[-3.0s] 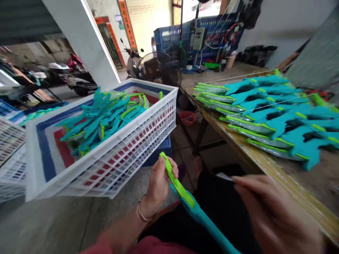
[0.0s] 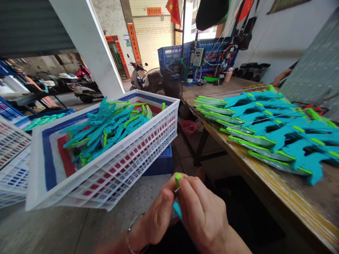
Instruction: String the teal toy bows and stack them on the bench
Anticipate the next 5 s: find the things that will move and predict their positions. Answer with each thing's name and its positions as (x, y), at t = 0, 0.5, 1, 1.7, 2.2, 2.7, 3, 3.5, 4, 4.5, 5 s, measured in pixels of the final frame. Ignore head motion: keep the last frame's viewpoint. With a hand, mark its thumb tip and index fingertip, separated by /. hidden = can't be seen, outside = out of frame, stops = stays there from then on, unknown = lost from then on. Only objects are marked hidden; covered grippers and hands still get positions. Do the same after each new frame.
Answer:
teal toy bow with green tips: (178, 210) (178, 229) (188, 242) (191, 248) (191, 249) (190, 252) outside outside outside outside (237, 224)
white bow string: (177, 190) (179, 187) (202, 213) (206, 219) (192, 185) (198, 203) (207, 223) (189, 189) (195, 187) (204, 210) (261, 198)
left hand: (167, 190)/(171, 185) (176, 183)/(183, 172) (184, 179)/(184, 185) (188, 178)/(191, 185) (194, 178)/(190, 181) (192, 180)/(190, 187) (191, 184)/(188, 188) (191, 182)/(189, 189) (191, 182)/(191, 190) (195, 183)/(192, 193) (166, 134)/(163, 138)
right hand: (181, 195)/(175, 181) (187, 191)/(177, 189) (198, 175)/(196, 177) (190, 180)/(195, 186) (200, 184)/(197, 189) (196, 181)/(194, 187) (194, 181)/(193, 186) (195, 186)/(191, 192) (194, 188)/(190, 176) (218, 203)/(216, 215) (204, 231)/(226, 241)

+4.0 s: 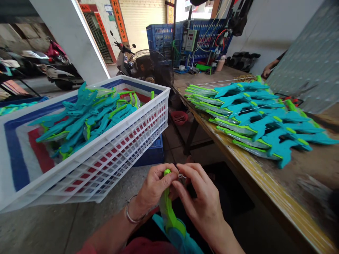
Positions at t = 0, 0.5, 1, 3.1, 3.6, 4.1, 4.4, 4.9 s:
teal toy bow with green tips: (179, 241) (180, 240) (220, 207) (239, 87) stops
white bow string: (181, 177) (189, 197) (244, 186) (228, 78) stops
teal toy bow with green tips: hidden hidden hidden hidden hidden (245, 168) (267, 184) (257, 175)
left hand: (176, 173)/(177, 180) (181, 174)/(177, 183) (151, 126)/(149, 130) unknown
right hand: (179, 179)/(175, 169) (201, 191)/(199, 202) (185, 220)/(206, 227) unknown

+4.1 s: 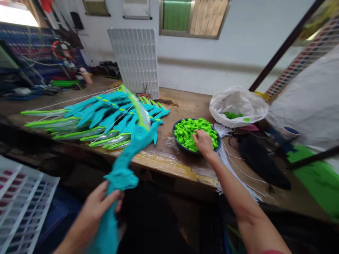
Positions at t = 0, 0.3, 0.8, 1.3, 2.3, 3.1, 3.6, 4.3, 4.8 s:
teal toy bow with green tips: (121, 179) (139, 177) (128, 179) (116, 194) (124, 195) (101, 226) outside outside outside
small green plastic cap: hidden hidden (157, 167) (119, 197) (126, 198) hidden hidden hidden hidden
small green plastic cap: hidden hidden hidden hidden hidden hidden (124, 253) outside outside
left hand: (126, 182)/(127, 182) (139, 179)/(140, 178) (129, 183)/(129, 180) (116, 202)/(120, 195) (124, 198)/(119, 187) (92, 241)/(119, 216) outside outside outside
right hand: (194, 134)/(194, 133) (191, 134)/(193, 135) (159, 168)/(161, 164) (125, 198)/(121, 195) (128, 221)/(133, 200) (187, 133)/(187, 133) (130, 250)/(126, 246) outside outside

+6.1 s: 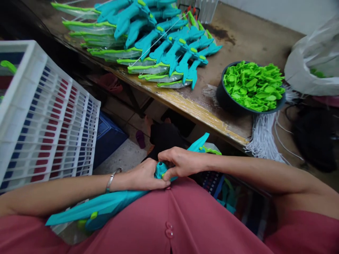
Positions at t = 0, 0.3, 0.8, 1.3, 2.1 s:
teal toy bow with green tips: (161, 171) (155, 169) (156, 163) (156, 159) (154, 151)
small green plastic cap: (164, 176) (159, 174) (158, 170) hidden hidden
left hand: (168, 182)/(153, 180) (163, 181)/(148, 178) (160, 164)/(156, 168) (160, 161)/(157, 164) (153, 156)/(152, 151)
right hand: (163, 181)/(167, 169) (160, 180)/(160, 167) (160, 176)/(161, 161) (159, 164)/(161, 159) (199, 146)/(197, 138)

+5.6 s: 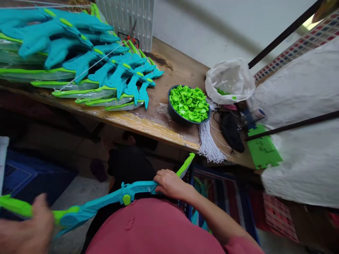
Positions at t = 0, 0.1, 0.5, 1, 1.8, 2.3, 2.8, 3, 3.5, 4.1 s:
teal toy bow with green tips: (126, 194) (125, 194) (120, 199) (110, 192) (105, 206) (93, 226) (94, 224) (96, 222) (100, 221) (102, 220)
small green plastic cap: (127, 200) (126, 200) (121, 198) (113, 196) (106, 210) (94, 231) (94, 230) (98, 226) (104, 224) (105, 224)
white bow string: hidden hidden hidden (206, 142) (127, 215) (151, 157) (158, 149) (158, 151) (156, 155) (154, 155)
right hand: (154, 191)/(157, 184) (153, 190)/(156, 184) (199, 145)/(197, 147) (207, 145)/(206, 147) (135, 168)/(128, 171) (158, 139)/(158, 137) (168, 131)/(166, 130) (164, 132)/(165, 127) (157, 134)/(153, 134) (155, 134)/(152, 135)

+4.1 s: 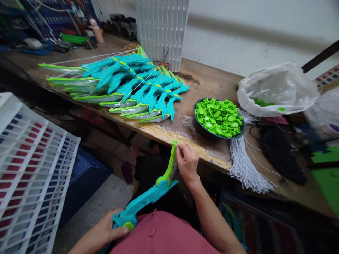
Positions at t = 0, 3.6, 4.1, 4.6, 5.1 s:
teal toy bow with green tips: (126, 222) (147, 196) (137, 214) (123, 217) (125, 233)
white bow string: (176, 168) hidden (83, 205) (120, 185) (94, 185)
left hand: (131, 229)/(129, 227) (101, 225)/(102, 210) (106, 222)/(107, 202) (106, 209)/(101, 190) (107, 208)/(100, 191)

